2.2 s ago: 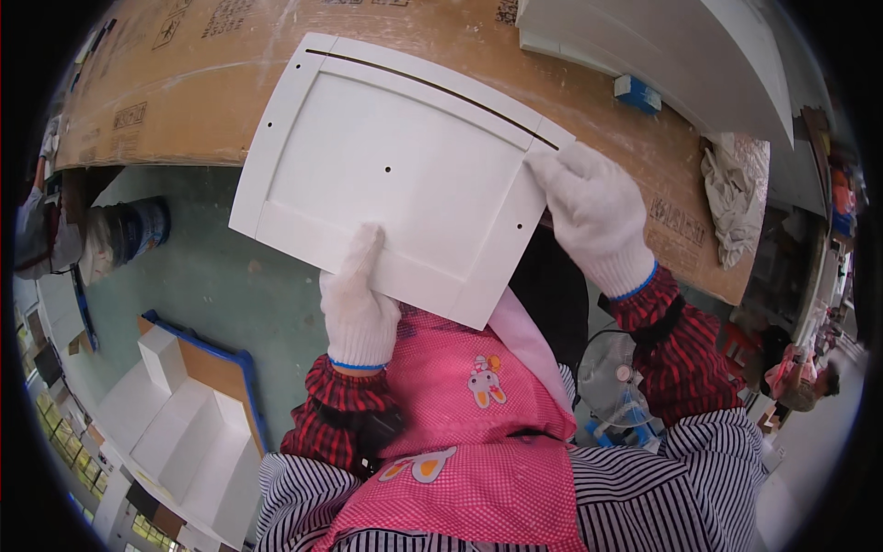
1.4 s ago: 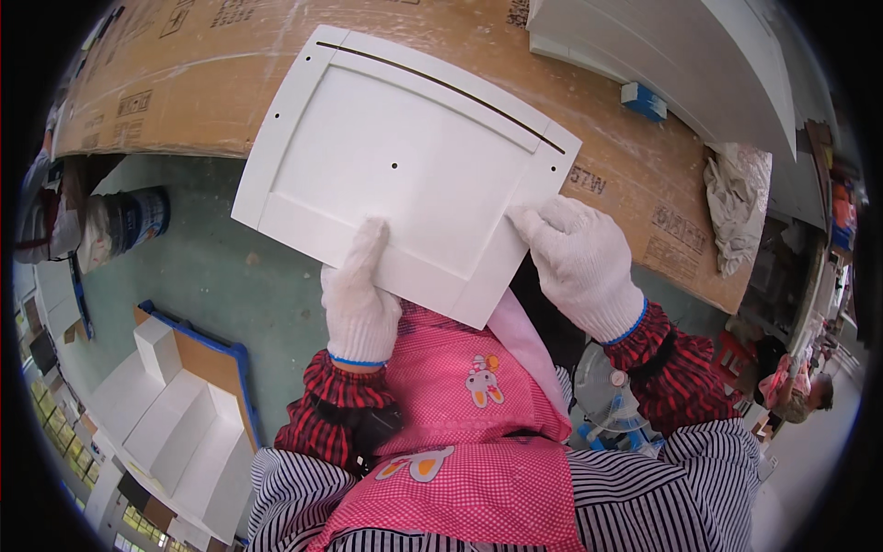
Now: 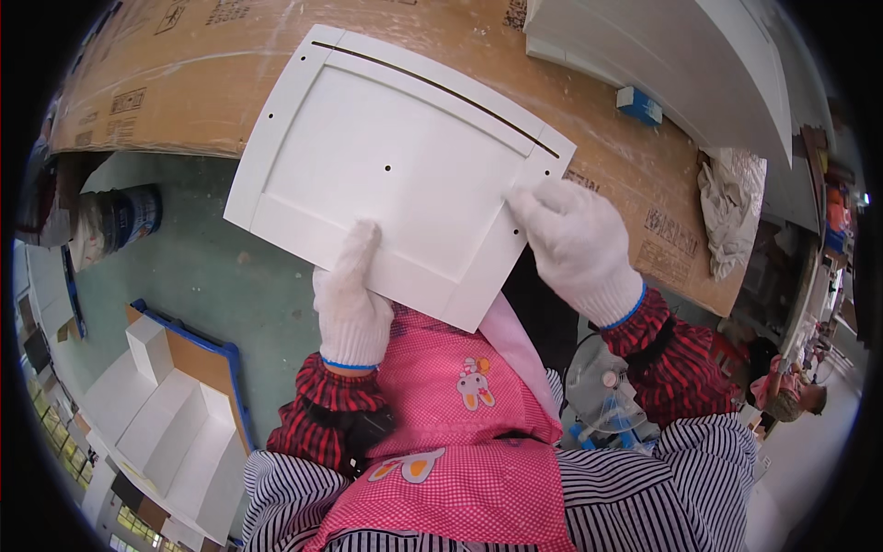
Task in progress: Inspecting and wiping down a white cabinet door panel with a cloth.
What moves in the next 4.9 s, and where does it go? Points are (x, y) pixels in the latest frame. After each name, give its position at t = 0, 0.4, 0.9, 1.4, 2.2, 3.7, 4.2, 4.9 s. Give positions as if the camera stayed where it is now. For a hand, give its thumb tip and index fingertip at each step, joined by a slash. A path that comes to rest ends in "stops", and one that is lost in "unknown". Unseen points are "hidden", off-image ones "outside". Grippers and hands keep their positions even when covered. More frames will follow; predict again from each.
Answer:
white cabinet door panel: (389, 170) (386, 171) (389, 168) (384, 164) (257, 313) (347, 205) (474, 232) (474, 227)
small metal scraper blade: hidden hidden hidden (600, 299) (598, 307) (556, 322) (579, 199) (558, 176)
left hand: (364, 272)/(368, 224) (365, 274)/(365, 225) (364, 261)/(364, 225) (294, 245)/(298, 202) (388, 280)/(448, 249) (420, 242)/(485, 238) (494, 284)/(551, 325) (495, 282)/(544, 320)
right hand: (540, 211)/(518, 187) (553, 184)/(537, 162) (501, 302)/(479, 283) (603, 270)/(575, 264) (605, 279)/(587, 278) (553, 280)/(523, 288) (595, 168)/(584, 151) (548, 141)/(551, 147)

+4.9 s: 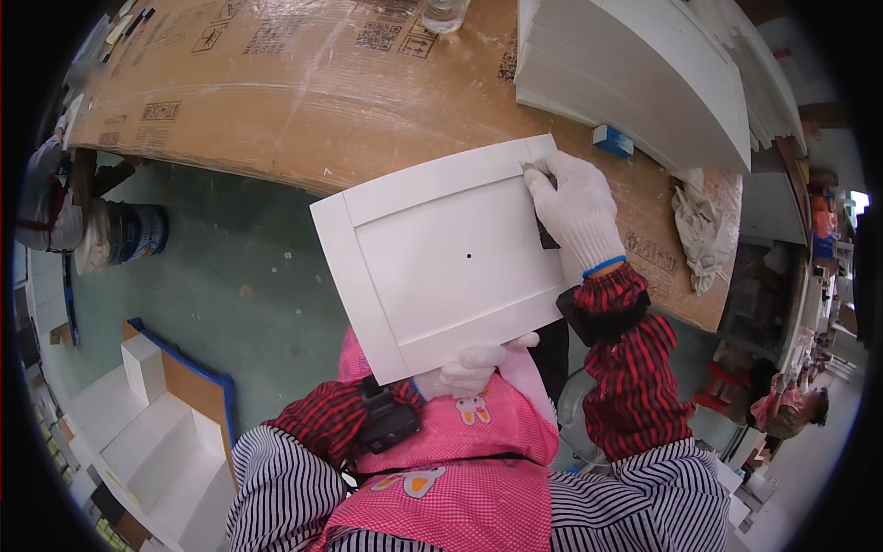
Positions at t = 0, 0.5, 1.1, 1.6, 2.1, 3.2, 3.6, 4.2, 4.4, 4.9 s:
small metal scraper blade: (539, 207) (539, 216) (544, 210) (542, 210) (538, 207) (469, 227) (424, 221) (512, 193) (538, 183) (497, 173)
left hand: (484, 306)/(531, 340) (481, 306)/(535, 346) (482, 299)/(533, 343) (477, 292)/(522, 345) (476, 302)/(532, 341) (467, 313)/(511, 347) (465, 314)/(509, 346) (470, 320)/(508, 354) stops
right hand: (529, 176)/(533, 181) (528, 182)/(532, 185) (529, 181)/(534, 183) (529, 180)/(534, 184) (527, 173)/(529, 174) (473, 181)/(480, 180) (428, 192)/(435, 186) (499, 166)/(506, 165) (541, 154)/(547, 158) (507, 154)/(515, 157)

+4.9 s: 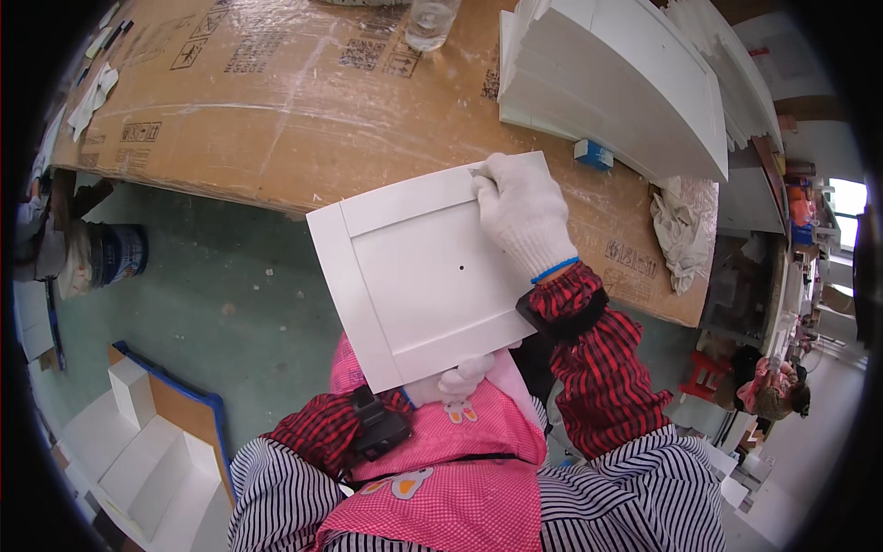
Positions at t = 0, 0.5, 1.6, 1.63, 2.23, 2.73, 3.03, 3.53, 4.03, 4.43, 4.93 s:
white cabinet door panel: (457, 268) (456, 264) (293, 263) (311, 264) (367, 278) (405, 297) (412, 303) (409, 298) (409, 295) (409, 297) (416, 298)
small metal scraper blade: (481, 190) (553, 187) (620, 292) (617, 293) (555, 302) (547, 323) (538, 325) (520, 366) (517, 372) (535, 338) (531, 347)
left hand: (455, 333)/(492, 361) (458, 323)/(467, 361) (242, 302)/(275, 264) (259, 298)/(276, 273) (291, 325)/(311, 316) (380, 378)/(385, 364) (401, 390)/(394, 369) (407, 403)/(400, 379) (416, 394)/(397, 368) (386, 378)/(372, 360) (373, 378)/(382, 367)
right hand: (491, 172)/(499, 174) (546, 160)/(550, 162) (634, 265)/(620, 269) (630, 263)/(615, 268) (553, 304)/(549, 283) (545, 330)/(543, 317) (536, 337)/(534, 321) (530, 357)/(522, 340) (530, 366)/(522, 346) (537, 354)/(530, 330) (536, 356)/(530, 332)

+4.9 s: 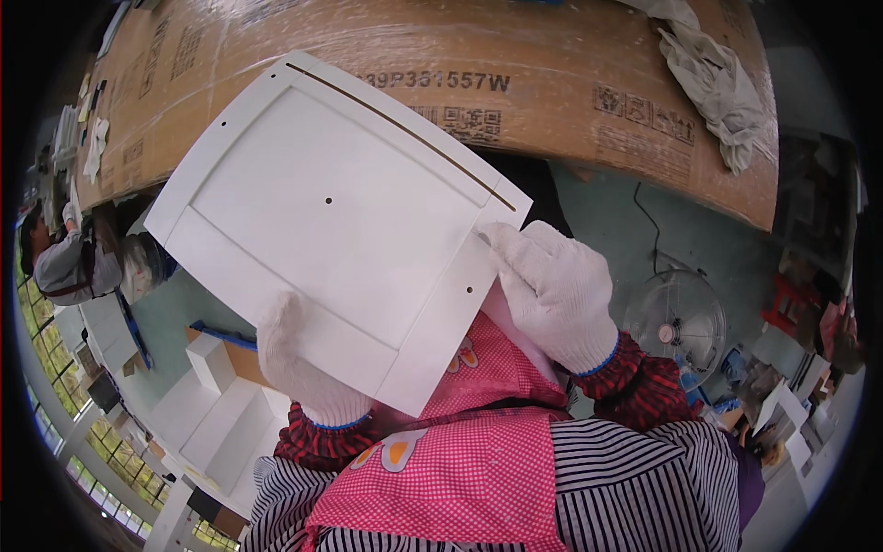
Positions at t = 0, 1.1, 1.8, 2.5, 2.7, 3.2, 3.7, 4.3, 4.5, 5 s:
small metal scraper blade: (494, 247) (474, 273) (523, 214) (488, 258) (480, 271) (486, 269) (486, 273) (479, 287) (480, 286) (479, 276)
left hand: (287, 299)/(307, 287) (286, 295)/(313, 279) (277, 294)/(302, 278) (282, 297)/(308, 275) (290, 295)/(316, 274) stops
right hand: (506, 260)/(487, 226) (493, 272)/(477, 244) (519, 230)/(510, 203) (492, 287)/(470, 256) (489, 286)/(469, 256) (491, 291)/(470, 261) (493, 289)/(474, 261) (498, 299)/(476, 266) (492, 297)/(470, 263) (485, 295)/(468, 265)

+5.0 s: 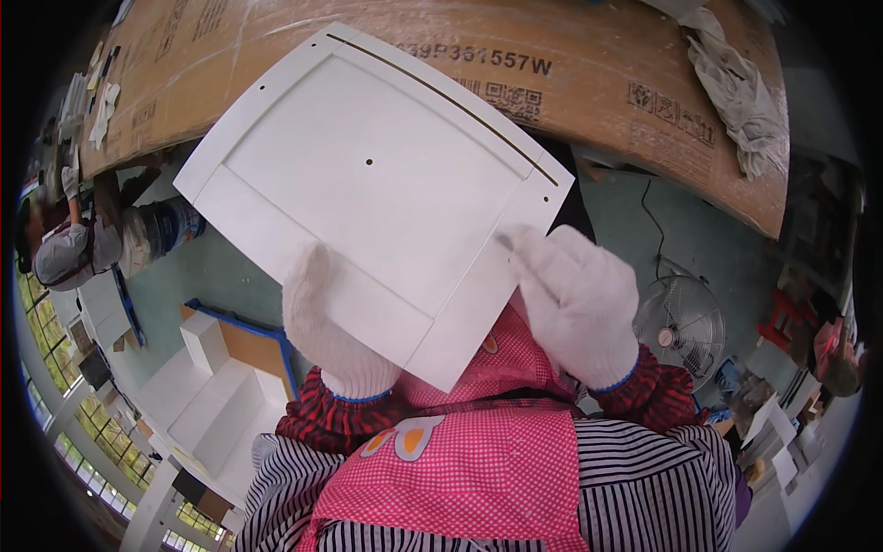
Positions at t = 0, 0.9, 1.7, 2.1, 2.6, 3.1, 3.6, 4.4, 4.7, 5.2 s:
white cabinet door panel: (371, 172) (379, 171) (374, 169) (377, 166) (387, 162) (357, 173) (366, 171) (383, 160) (438, 154) (435, 150)
small metal scraper blade: (515, 251) (519, 249) (508, 274) (588, 174) (491, 290) (554, 228) (507, 184) (534, 121) (592, 107) (559, 259)
left hand: (320, 254)/(339, 233) (373, 261)/(342, 239) (321, 251)/(321, 231) (357, 248)/(338, 226) (362, 235)/(349, 210) (293, 229)/(316, 210) (311, 223)/(331, 203) (316, 188)/(342, 190) (349, 154)/(361, 152) (309, 79)/(310, 101)
right hand: (519, 271)/(505, 240) (524, 279)/(505, 245) (518, 287)/(498, 256) (585, 183)/(585, 159) (502, 310)/(479, 279) (556, 238)/(549, 216) (514, 193)/(504, 173) (543, 115)/(536, 104) (586, 107)/(588, 85) (564, 237)/(543, 256)

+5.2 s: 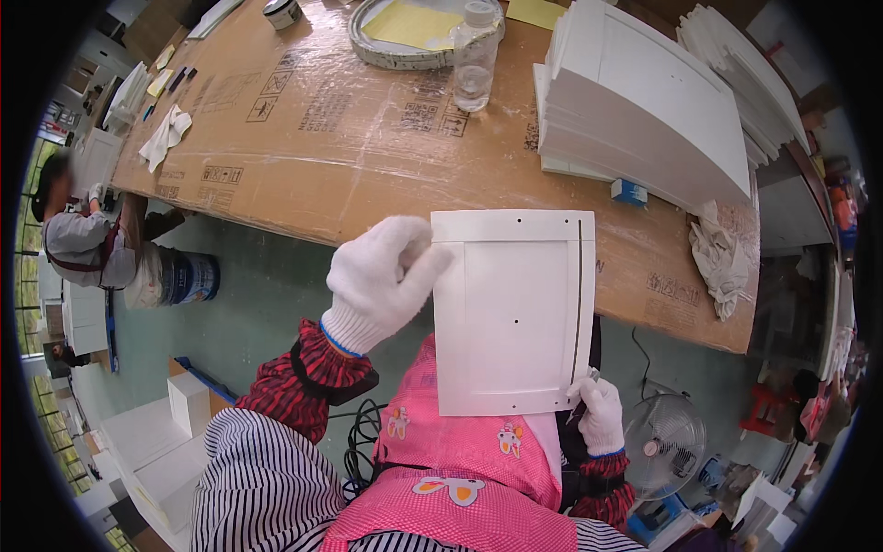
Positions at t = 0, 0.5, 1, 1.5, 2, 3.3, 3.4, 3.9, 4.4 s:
white cabinet door panel: (515, 317) (507, 307) (500, 315) stops
small metal scraper blade: (582, 393) (569, 381) (571, 383) (589, 376) (584, 368) (590, 370) stops
left hand: (444, 248)/(423, 257) (433, 272)/(417, 213) (501, 273)/(492, 204) (566, 445)/(582, 404) (551, 225)/(530, 173) (253, 284)/(202, 258) (384, 314)/(356, 257) (396, 199)/(375, 156) (355, 205)/(323, 174)
right hand: (587, 378)/(571, 392) (570, 368)/(555, 372) (568, 371)/(552, 378) (599, 357)/(583, 369) (593, 348)/(583, 365) (598, 350)/(590, 370) stops

